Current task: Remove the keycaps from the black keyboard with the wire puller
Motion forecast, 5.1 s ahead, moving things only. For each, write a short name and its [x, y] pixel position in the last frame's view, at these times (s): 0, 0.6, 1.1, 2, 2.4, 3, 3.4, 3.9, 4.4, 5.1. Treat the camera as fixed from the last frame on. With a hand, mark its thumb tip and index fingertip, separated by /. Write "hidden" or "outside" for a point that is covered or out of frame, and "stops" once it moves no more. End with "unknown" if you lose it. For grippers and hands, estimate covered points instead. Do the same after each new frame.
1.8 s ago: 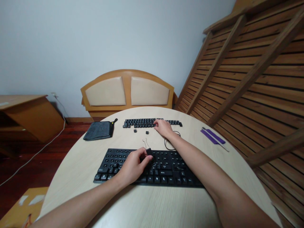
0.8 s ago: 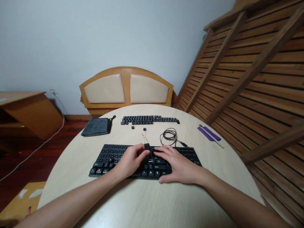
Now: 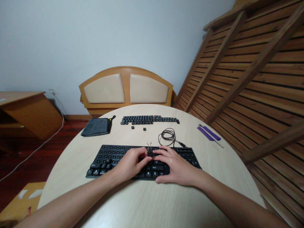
wire keycap puller: [150, 152] [147, 150] [146, 147] [143, 145] [141, 144] [140, 145] [143, 148] [145, 151] stops
black keycap: hidden hidden [150, 159] [150, 154] [151, 152] [159, 139] [160, 121] [155, 123] stops
left hand: [150, 158]/[147, 162] [149, 154]/[145, 159] [149, 152]/[146, 157] [149, 150]/[146, 154] [149, 147]/[145, 149] [148, 145]/[145, 147] [149, 151]/[146, 151] [150, 153]/[150, 154] stops
right hand: [157, 184]/[152, 161] [151, 164]/[152, 162] [150, 164]/[152, 161] [149, 160]/[149, 159] [152, 153]/[151, 152] [160, 136]/[160, 138] [160, 123]/[158, 120] [157, 124]/[154, 122] stops

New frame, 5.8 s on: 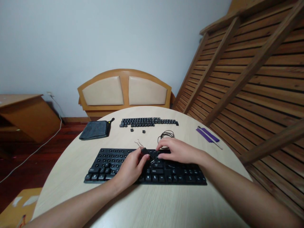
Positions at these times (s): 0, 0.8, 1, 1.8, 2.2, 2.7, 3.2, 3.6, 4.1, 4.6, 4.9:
black keyboard: [146, 167] [146, 167] [146, 167] [146, 167] [146, 167] [146, 167] [146, 167] [146, 167] [146, 167] [145, 166] [137, 166]
wire keycap puller: [144, 151] [150, 155] [150, 155] [147, 153] [144, 150] stops
black keycap: hidden hidden hidden [156, 163] [161, 139] [159, 123] [157, 125] stops
left hand: [149, 155]/[149, 158] [154, 160]/[155, 159] [155, 161]/[156, 157] [153, 158]/[152, 155] [150, 154]/[149, 150] [151, 156]/[151, 153] stops
right hand: [159, 155]/[156, 151] [158, 174]/[155, 164] [158, 173]/[154, 164] [157, 165]/[156, 163] [163, 140]/[162, 139] [160, 124]/[159, 123] [158, 125]/[158, 124] [158, 126]/[157, 124] [162, 125]/[162, 124] [177, 165]/[173, 150] [168, 163]/[165, 151]

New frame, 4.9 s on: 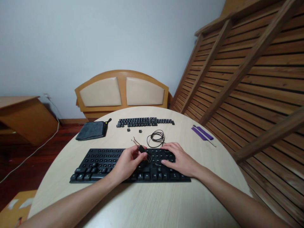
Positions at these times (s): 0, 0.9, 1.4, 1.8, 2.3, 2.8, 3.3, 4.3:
black keyboard: [132, 165] [121, 166] stops
wire keycap puller: [142, 149] [154, 152] [157, 156] [157, 155] [154, 150] stops
black keycap: hidden hidden hidden hidden hidden [158, 160] [158, 157] [165, 124]
left hand: [147, 154]/[147, 151] [157, 157]/[157, 161] [159, 161]/[157, 166] [158, 159]/[155, 165] [158, 155]/[156, 160] [157, 155]/[157, 159] [155, 152]/[154, 155] [155, 153]/[155, 156]
right hand: [163, 161]/[160, 150] [164, 171]/[160, 163] [163, 171]/[161, 166] [161, 169]/[162, 166] [159, 167]/[160, 163] [158, 166]/[158, 158] [161, 156]/[158, 154] [167, 125]/[165, 124]

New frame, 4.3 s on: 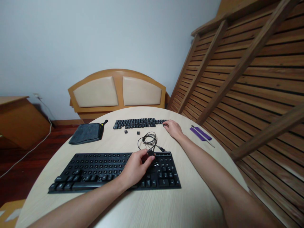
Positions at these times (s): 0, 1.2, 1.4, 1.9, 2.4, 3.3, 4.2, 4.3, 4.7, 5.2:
wire keycap puller: [151, 153] [156, 158] [158, 158] [156, 157] [157, 159] [153, 156] [150, 152] stops
black keycap: hidden hidden hidden hidden hidden [164, 168] [169, 125] stops
left hand: [154, 156]/[154, 159] [159, 162]/[158, 167] [160, 163]/[158, 170] [163, 163]/[160, 159] [164, 169]/[160, 164] [161, 162]/[156, 155] [156, 153]/[157, 154] stops
right hand: [165, 126]/[163, 124] [167, 151]/[165, 148] [167, 174]/[165, 166] [165, 172]/[163, 169] [165, 172]/[162, 170] [165, 171]/[164, 168] [170, 127]/[169, 126] [169, 127]/[168, 126] stops

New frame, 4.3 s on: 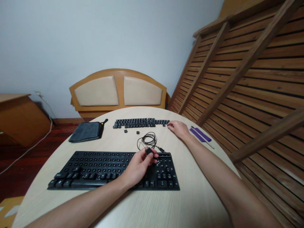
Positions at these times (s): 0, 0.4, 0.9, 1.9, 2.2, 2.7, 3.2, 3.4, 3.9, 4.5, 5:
wire keycap puller: [149, 151] [150, 151] [151, 151] [160, 155] [164, 159] [164, 160] [161, 159] [160, 158] [158, 155] stops
black keycap: hidden hidden hidden hidden hidden hidden [167, 170] [167, 169] [169, 164] [172, 130] [170, 126]
left hand: [156, 152]/[156, 153] [157, 152]/[157, 153] [157, 154]/[158, 154] [166, 161]/[165, 153] [170, 166]/[166, 163] [171, 168]/[166, 162] [169, 166]/[162, 157] [169, 166]/[162, 157] [165, 159]/[159, 153] [165, 160]/[161, 155] [166, 160]/[161, 155]
right hand: [169, 127]/[168, 126] [168, 126]/[167, 124] [169, 127]/[167, 124] [170, 176]/[169, 171] [170, 175]/[168, 171] [170, 174]/[168, 171] [168, 173]/[168, 171] [168, 172]/[168, 170] [169, 167]/[169, 165] [173, 131]/[173, 130] [171, 128]/[170, 127]

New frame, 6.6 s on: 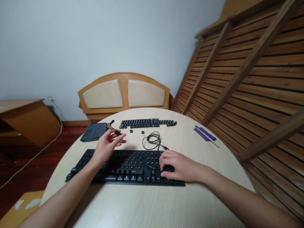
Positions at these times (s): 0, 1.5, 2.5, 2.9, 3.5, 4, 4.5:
black keyboard: [127, 167] [176, 168] stops
wire keycap puller: [117, 133] [130, 143] [137, 154] [134, 162] [141, 149] [144, 144] [145, 144]
black keycap: hidden hidden hidden hidden [135, 162] [137, 156] [138, 155]
left hand: [126, 134]/[121, 132] [131, 151]/[129, 151] [130, 174]/[129, 167] [131, 172]/[129, 167] [136, 167]/[134, 164] [138, 159]/[137, 155] [137, 159]/[142, 154]
right hand: [163, 176]/[163, 174] [129, 144]/[130, 145] [135, 158]/[137, 161] [133, 164]/[134, 165] [137, 151]/[141, 156] [140, 146]/[144, 152] [140, 144]/[143, 150]

